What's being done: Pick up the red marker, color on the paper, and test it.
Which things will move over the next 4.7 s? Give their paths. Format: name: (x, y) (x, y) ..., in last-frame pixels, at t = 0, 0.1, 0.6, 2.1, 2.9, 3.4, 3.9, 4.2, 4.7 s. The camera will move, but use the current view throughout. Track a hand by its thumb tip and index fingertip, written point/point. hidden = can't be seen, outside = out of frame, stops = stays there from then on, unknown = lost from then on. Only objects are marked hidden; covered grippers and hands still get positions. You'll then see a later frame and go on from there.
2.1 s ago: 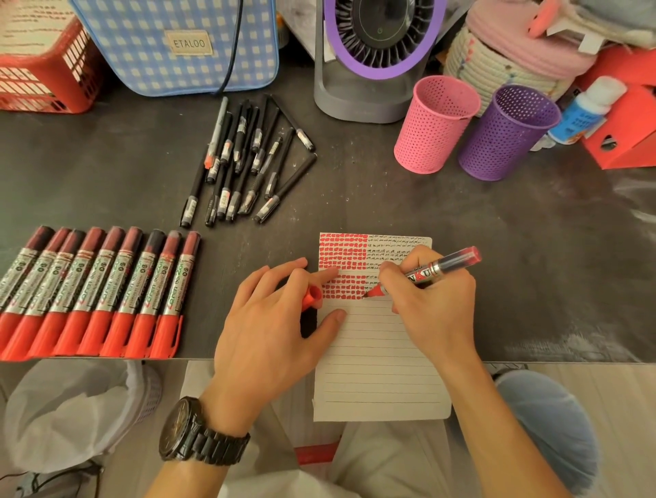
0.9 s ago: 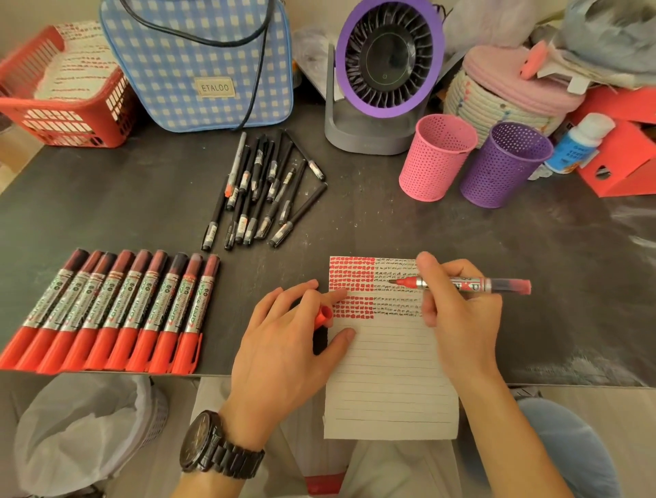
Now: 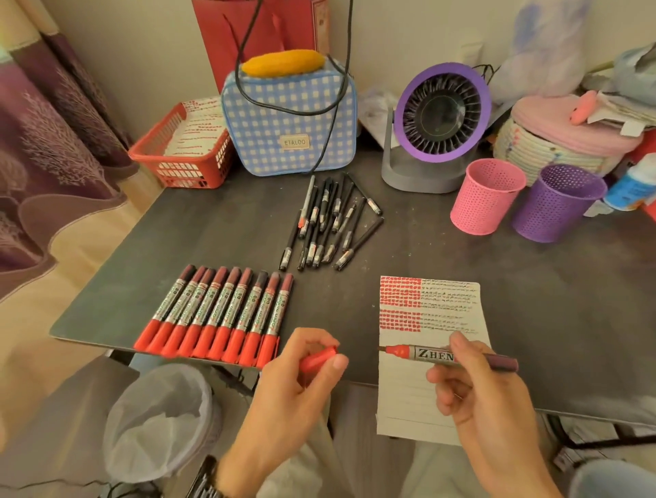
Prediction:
red marker: (449, 356) (442, 360) (431, 368) (374, 362) (363, 394) (343, 367) (209, 316) (129, 287) (154, 299)
red marker cap: (318, 361) (320, 362) (336, 370) (335, 341) (320, 352) (310, 360) (231, 343) (192, 335) (139, 324)
left hand: (343, 362)/(339, 346) (343, 368)/(341, 347) (360, 376)/(357, 349) (294, 308)/(320, 289) (314, 301)/(295, 357) (304, 341)/(324, 342) (172, 338)/(183, 327) (112, 306)/(122, 306) (135, 315)/(146, 311)
right hand: (455, 338)/(431, 337) (447, 340)/(426, 347) (430, 350)/(414, 364) (393, 368)/(373, 373) (384, 411)/(356, 413) (348, 375)/(337, 363) (292, 314)/(283, 294) (293, 321)/(298, 292) (291, 330)/(301, 292)

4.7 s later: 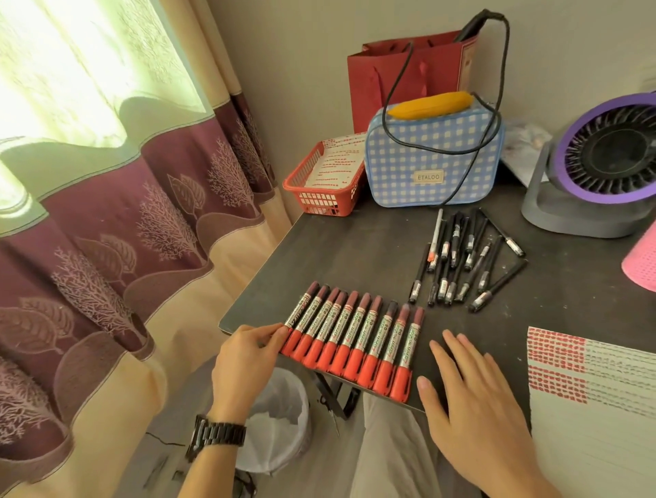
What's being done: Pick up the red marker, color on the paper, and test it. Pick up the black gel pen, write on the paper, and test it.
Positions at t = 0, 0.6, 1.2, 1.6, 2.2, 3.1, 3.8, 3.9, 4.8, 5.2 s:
black gel pen: (419, 274) (419, 274) (425, 261) (412, 261) (470, 301) outside outside outside outside outside
left hand: (281, 325)/(288, 322) (288, 320)/(287, 313) (427, 274)/(415, 266) (404, 269)/(396, 268) (474, 290)/(481, 296) outside/(594, 475) (591, 404)/(567, 358) (592, 408)/(566, 366) (589, 408)/(550, 375) (589, 408)/(550, 378)
right hand: (429, 369)/(433, 329) (419, 374)/(433, 333) (594, 399)/(595, 364) (633, 431)/(642, 393) outside/(643, 382) outside (616, 335)/(637, 376) (611, 342)/(633, 380) (611, 356)/(625, 380) (611, 357)/(625, 380)

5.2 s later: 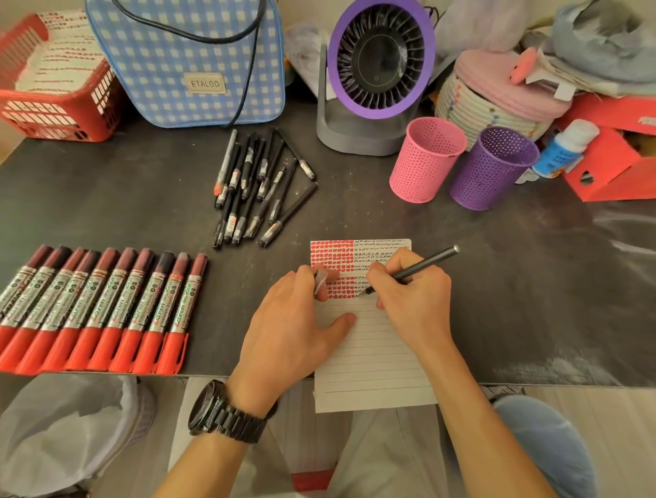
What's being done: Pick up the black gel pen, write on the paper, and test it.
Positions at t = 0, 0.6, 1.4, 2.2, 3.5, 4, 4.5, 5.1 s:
black gel pen: (409, 271) (438, 266) (417, 271) (386, 279) (500, 291) (501, 306) (502, 316) (506, 319)
left hand: (355, 317)/(325, 301) (328, 280)/(333, 295) (332, 286)/(339, 263) (339, 291)/(348, 272) (339, 304)/(338, 279) (338, 303)/(338, 276) (334, 302)/(336, 275) (334, 296)/(340, 273)
right hand: (373, 266)/(380, 285) (411, 235)/(403, 263) (399, 263)/(390, 265) (364, 279)/(359, 276) (489, 304)/(498, 282) (503, 308)/(504, 300) (500, 317)/(506, 308) (387, 300)/(385, 273)

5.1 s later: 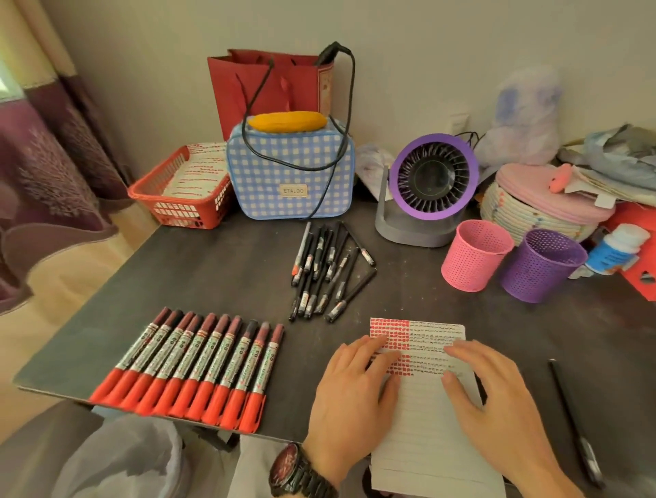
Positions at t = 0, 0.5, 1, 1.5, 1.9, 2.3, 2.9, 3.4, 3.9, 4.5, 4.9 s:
light gray gel pen with orange tip: (301, 249) (301, 249) (306, 247) (291, 240) (392, 295) (486, 420) (495, 424) (505, 358) (479, 352) stops
left hand: (395, 374)/(399, 353) (384, 354)/(388, 335) (303, 257)/(291, 263) (275, 254)/(278, 264) (342, 304)/(354, 325) (436, 408)/(423, 440) (461, 430)/(385, 458) (409, 395)/(390, 357) (407, 394)/(384, 348) (405, 394)/(383, 357) (402, 383)/(383, 363)
right hand: (445, 385)/(443, 357) (442, 386)/(441, 361) (443, 381)/(441, 359) (440, 386)/(439, 363) (463, 371)/(460, 357) (460, 405)/(442, 413) (479, 406)/(457, 425) (475, 336)/(451, 338) (438, 342)/(447, 373) stops

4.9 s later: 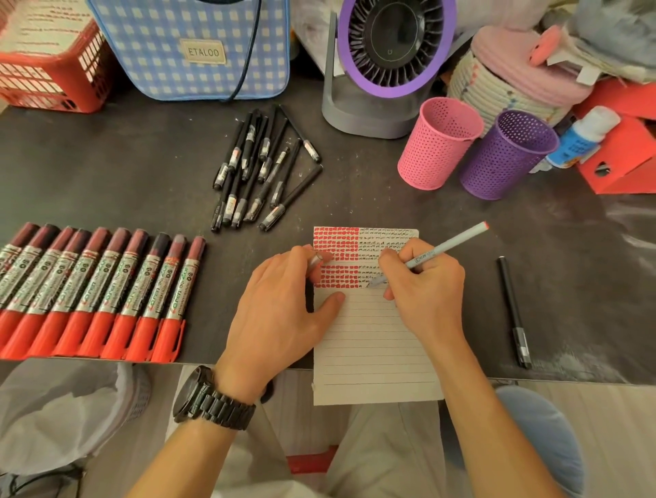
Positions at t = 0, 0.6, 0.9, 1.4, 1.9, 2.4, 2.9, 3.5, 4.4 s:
light gray gel pen with orange tip: (428, 255) (478, 263) (448, 273) (429, 275) (421, 275) (395, 281) (404, 262) outside (504, 489)
left hand: (346, 294)/(324, 274) (344, 287)/(331, 271) (319, 268)/(329, 267) (319, 276)/(325, 240) (328, 282)/(337, 268) (329, 287)/(342, 264) (347, 294)/(333, 245) (436, 308)/(424, 261) outside
right hand: (387, 251)/(392, 277) (448, 246)/(418, 239) (431, 265)/(424, 265) (441, 267)/(435, 272) (428, 263)/(424, 270) (407, 271)/(401, 277) (448, 262)/(429, 260) (639, 469)/(630, 437) (503, 496)/(490, 492)

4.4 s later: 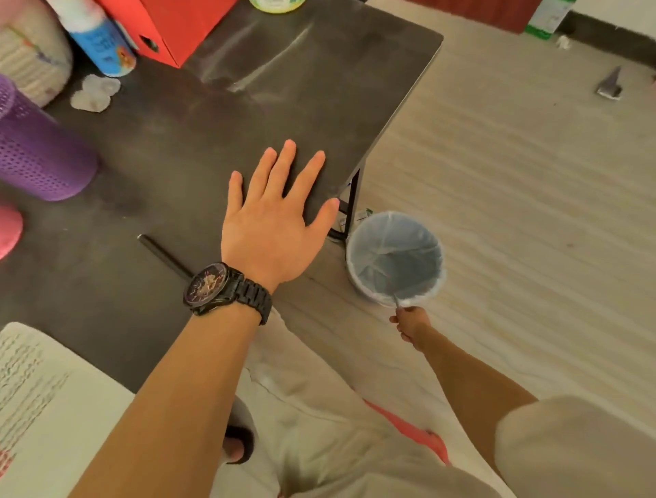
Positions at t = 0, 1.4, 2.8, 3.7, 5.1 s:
black gel pen: outside outside outside outside (42, 361)
left hand: (332, 196)/(318, 147) (159, 286)/(173, 251) outside outside outside
right hand: (401, 310)/(395, 317) (329, 296)/(317, 287) (90, 403)/(55, 391) outside outside/(13, 433)

